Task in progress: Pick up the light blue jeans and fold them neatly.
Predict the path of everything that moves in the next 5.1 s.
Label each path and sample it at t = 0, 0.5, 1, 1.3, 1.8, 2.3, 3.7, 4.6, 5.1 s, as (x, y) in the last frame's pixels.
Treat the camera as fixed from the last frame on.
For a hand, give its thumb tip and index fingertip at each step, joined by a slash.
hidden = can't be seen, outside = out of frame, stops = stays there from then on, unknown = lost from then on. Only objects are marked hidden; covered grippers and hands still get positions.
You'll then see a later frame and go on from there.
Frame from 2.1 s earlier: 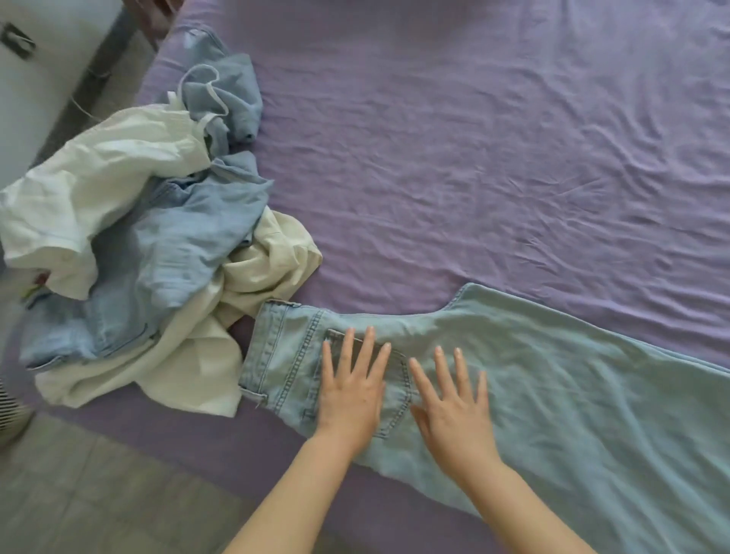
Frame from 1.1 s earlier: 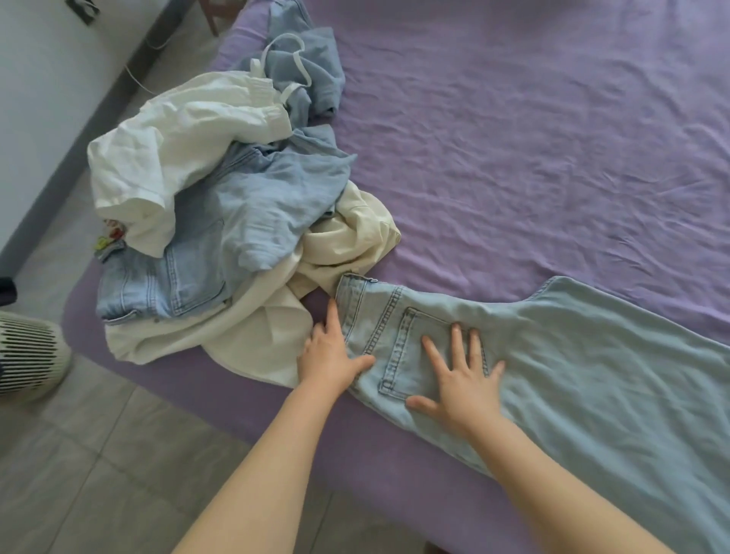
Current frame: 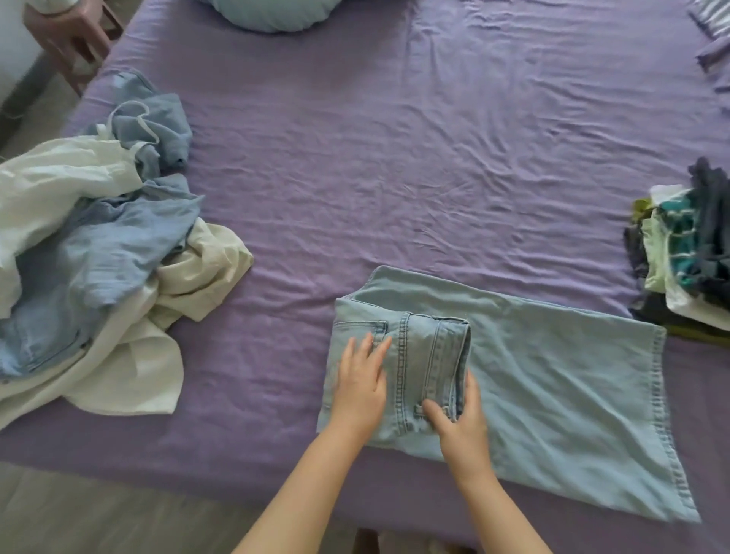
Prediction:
light blue wide-leg jeans: (508, 388) (509, 392) (510, 391) (516, 395) (514, 395) (562, 396) (546, 404) outside outside
left hand: (379, 364)/(387, 329) (422, 381)/(412, 341) (401, 371)/(392, 335) (398, 367)/(387, 333) (386, 362)/(341, 323) (509, 319)/(531, 319) (568, 366)/(529, 325) outside outside
right hand: (425, 404)/(454, 364) (437, 402)/(454, 362) (447, 389)/(449, 346) (468, 392)/(470, 351) (416, 383)/(434, 346) (489, 367)/(524, 299) (647, 411)/(669, 400) outside outside

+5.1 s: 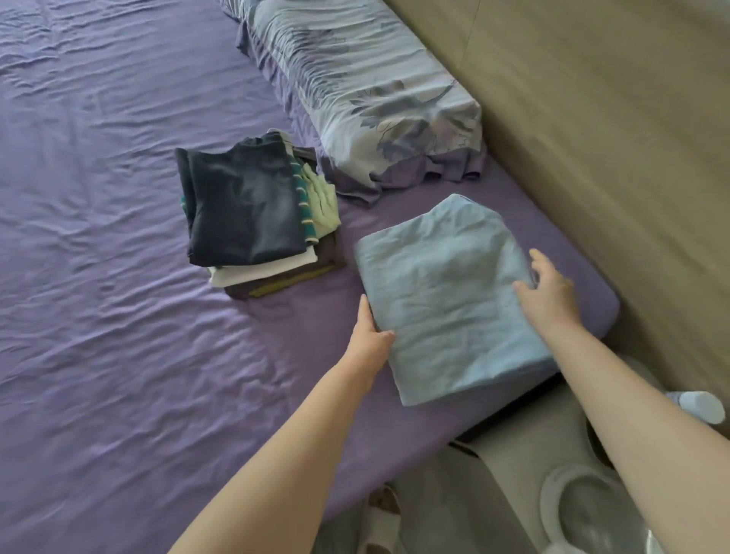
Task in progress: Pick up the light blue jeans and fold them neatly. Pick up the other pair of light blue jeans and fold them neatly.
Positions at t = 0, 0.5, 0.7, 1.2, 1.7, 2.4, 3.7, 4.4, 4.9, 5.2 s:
light blue wide-leg jeans: (454, 299) (439, 297) (439, 297) (439, 297) (439, 297) hidden hidden hidden hidden hidden
left hand: (392, 337)/(388, 290) (420, 388)/(425, 348) (406, 383)/(400, 357) (229, 502)/(227, 480) outside outside outside unknown
right hand: (519, 282)/(530, 253) (455, 351)/(455, 313) (446, 352)/(451, 322) (261, 459)/(264, 415) outside outside outside unknown

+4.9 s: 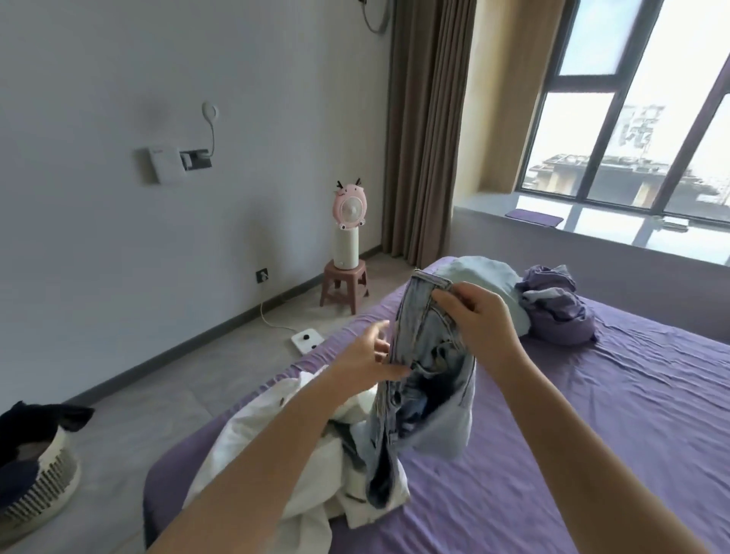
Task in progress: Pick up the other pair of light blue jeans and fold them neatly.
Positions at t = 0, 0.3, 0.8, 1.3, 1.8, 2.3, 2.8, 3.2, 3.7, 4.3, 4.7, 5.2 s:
light blue ripped jeans: (420, 383) (443, 369) (480, 362) (528, 412) (642, 463) outside outside outside outside outside outside outside
left hand: (411, 376)/(393, 327) (445, 341)/(434, 342) (492, 386)/(474, 330) (470, 367)/(470, 340) (711, 350)/outside outside outside outside outside (690, 518)/(699, 528) outside outside
right hand: (433, 292)/(449, 314) (502, 289)/(506, 286) (591, 286)/(587, 286) (729, 395)/(729, 397) outside unknown

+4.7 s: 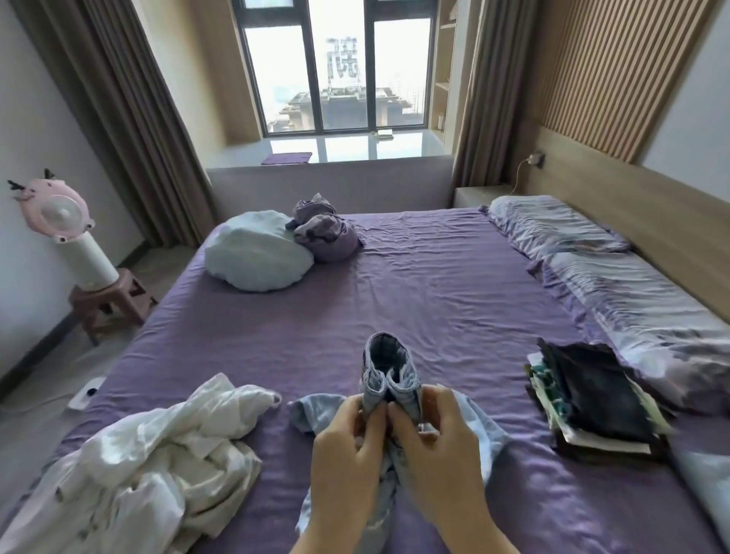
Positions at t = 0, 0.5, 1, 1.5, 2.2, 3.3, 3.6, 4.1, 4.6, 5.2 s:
light blue ripped jeans: (394, 440) (364, 451) (365, 392) (399, 193) (357, 388) (367, 446) (366, 434) (444, 356) (608, 396) (443, 542)
left hand: (382, 404)/(388, 415) (370, 409)/(355, 394) (330, 297)/(347, 294) outside (406, 256)/(405, 227) (350, 296)/(288, 299) (335, 296)/(268, 305) (331, 248)/(250, 269) (432, 282)/(347, 307) (335, 512)/(295, 553)
right hand: (387, 410)/(402, 397) (361, 429)/(344, 392) (383, 347)/(414, 302) (418, 31)/(458, 51) (345, 306)/(357, 306) (386, 362)/(383, 393) (397, 380)/(403, 383) (490, 295)/(499, 299) outside (423, 470)/(432, 473)

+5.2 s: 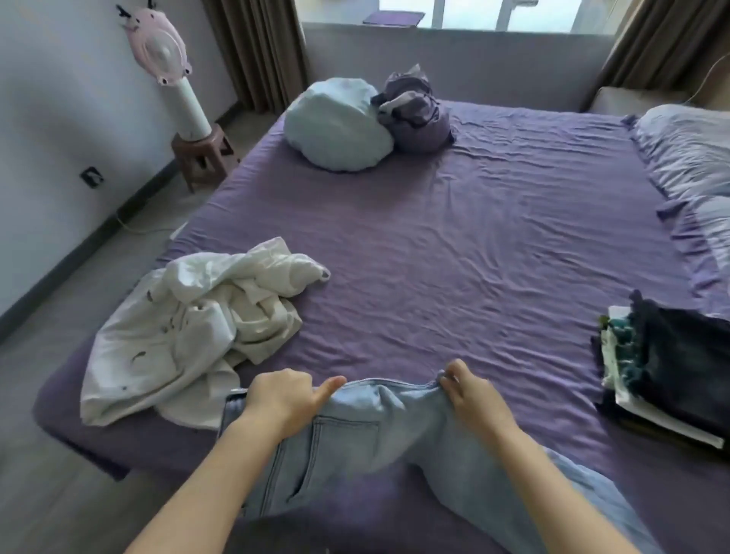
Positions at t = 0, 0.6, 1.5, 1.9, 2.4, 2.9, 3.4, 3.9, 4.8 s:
light blue ripped jeans: (439, 440) (358, 421) (355, 426) (382, 443) (401, 442) (414, 449) (458, 454) (402, 442) (378, 427)
left hand: (344, 380)/(303, 398) (286, 395)/(250, 399) (349, 408)/(353, 376) (361, 426)/(362, 379) (493, 468)/(500, 453) (581, 549)/(588, 536) (561, 450)/(563, 453) (363, 391)/(357, 383) (322, 379)/(329, 370)
right hand: (441, 375)/(450, 382) (372, 380)/(376, 386) (361, 354)/(361, 348) (436, 425)/(444, 402) (537, 504)/(539, 503) outside (562, 467)/(565, 451) (430, 457)/(440, 431) (330, 418)/(337, 385)

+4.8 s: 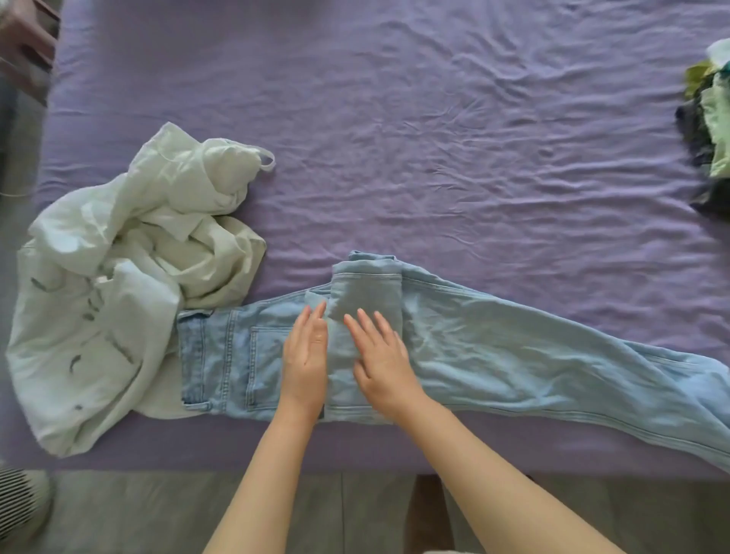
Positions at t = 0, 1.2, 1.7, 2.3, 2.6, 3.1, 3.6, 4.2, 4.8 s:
light blue ripped jeans: (422, 348) (467, 351) (501, 337) (567, 330) (580, 322) (669, 330) outside (688, 351) (541, 336)
left hand: (320, 319)/(326, 298) (530, 320)/(514, 301) (557, 277)/(544, 270) (644, 267)/(640, 268) (719, 277)/(708, 271) outside outside outside (557, 325)/(511, 289)
right hand: (353, 357)/(345, 312) (617, 343)/(629, 339) (663, 301)/(673, 300) outside outside outside outside outside (676, 329)/(693, 284)

